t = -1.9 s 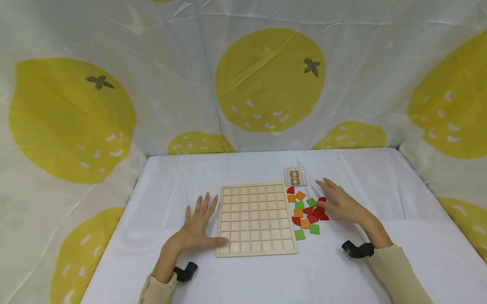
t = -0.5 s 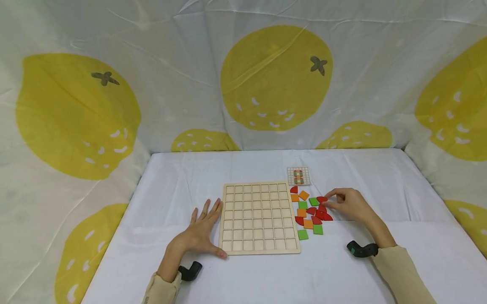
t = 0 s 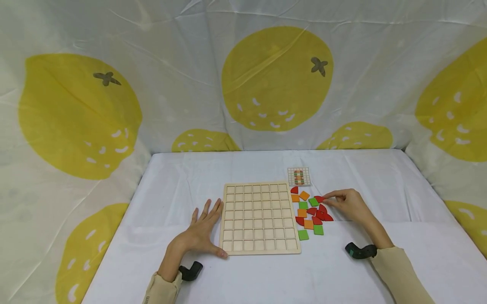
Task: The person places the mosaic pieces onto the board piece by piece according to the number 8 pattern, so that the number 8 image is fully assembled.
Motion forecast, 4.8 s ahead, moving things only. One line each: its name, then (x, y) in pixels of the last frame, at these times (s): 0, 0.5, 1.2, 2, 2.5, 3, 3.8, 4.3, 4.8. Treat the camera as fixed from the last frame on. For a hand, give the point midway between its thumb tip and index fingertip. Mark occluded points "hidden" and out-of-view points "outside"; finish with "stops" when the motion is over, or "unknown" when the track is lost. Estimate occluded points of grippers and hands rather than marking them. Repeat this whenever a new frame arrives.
red quarter-circle tile: (320, 199) (318, 198) (297, 197) (268, 196) stops
right hand: (320, 201) (314, 201) (292, 200) (262, 197) (262, 198) (260, 197) (263, 196) (291, 194) (302, 195)

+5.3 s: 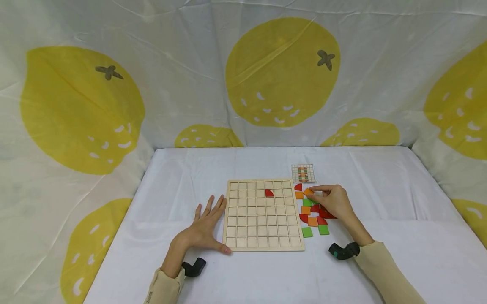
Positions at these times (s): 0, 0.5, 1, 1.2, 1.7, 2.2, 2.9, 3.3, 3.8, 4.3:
orange square tile: (308, 193) (307, 191) (308, 190) (308, 190) (290, 189) (266, 193) (264, 192) stops
right hand: (305, 194) (306, 192) (306, 192) (306, 192) (288, 189) (262, 193) (261, 193) (258, 193) stops

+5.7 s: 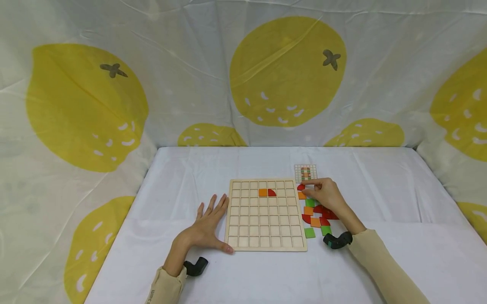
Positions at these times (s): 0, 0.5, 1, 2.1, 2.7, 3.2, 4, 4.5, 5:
red quarter-circle tile: (301, 187) (304, 189) (304, 188) (282, 189) (257, 194) stops
right hand: (297, 188) (300, 189) (302, 188) (278, 189) (253, 193) (250, 192) (250, 192) (250, 192) (261, 190)

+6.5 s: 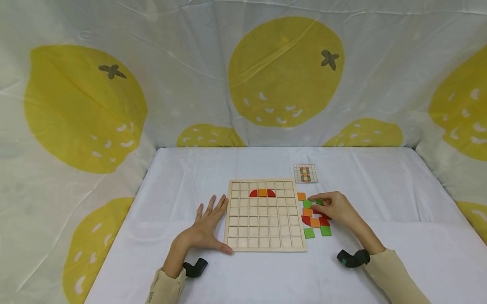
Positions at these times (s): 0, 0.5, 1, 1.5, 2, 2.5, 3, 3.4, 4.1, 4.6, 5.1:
green square tile: (307, 203) (308, 204) (307, 204) (308, 203) (300, 201) (283, 202) (276, 200) stops
right hand: (306, 204) (308, 205) (306, 206) (307, 205) (299, 204) (281, 203) (274, 202) (272, 202) (269, 202) (269, 202) (278, 200)

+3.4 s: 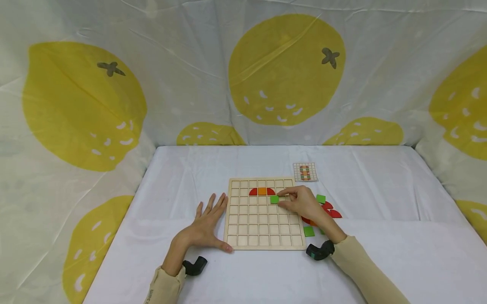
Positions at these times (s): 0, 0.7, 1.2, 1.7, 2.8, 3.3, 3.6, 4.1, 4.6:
green square tile: (320, 198) (320, 198) (320, 198) (320, 198) (320, 199) (312, 199) (310, 199) (299, 198) (263, 200)
right hand: (272, 201) (269, 201) (269, 200) (278, 199) (319, 201) (310, 201) (308, 201) (296, 201) (260, 202)

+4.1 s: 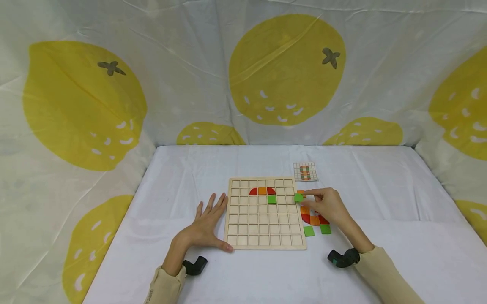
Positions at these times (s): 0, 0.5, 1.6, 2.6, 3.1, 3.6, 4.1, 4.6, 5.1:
green square tile: (299, 198) (263, 200) (255, 200) stops
red quarter-circle tile: (328, 205) (328, 205) (328, 205) (328, 205) (328, 205) (328, 205) (328, 205) (325, 204) (319, 200)
right hand: (296, 200) (260, 202) (252, 201) (248, 200) (248, 200) (277, 196) (316, 205) (323, 207) (317, 203)

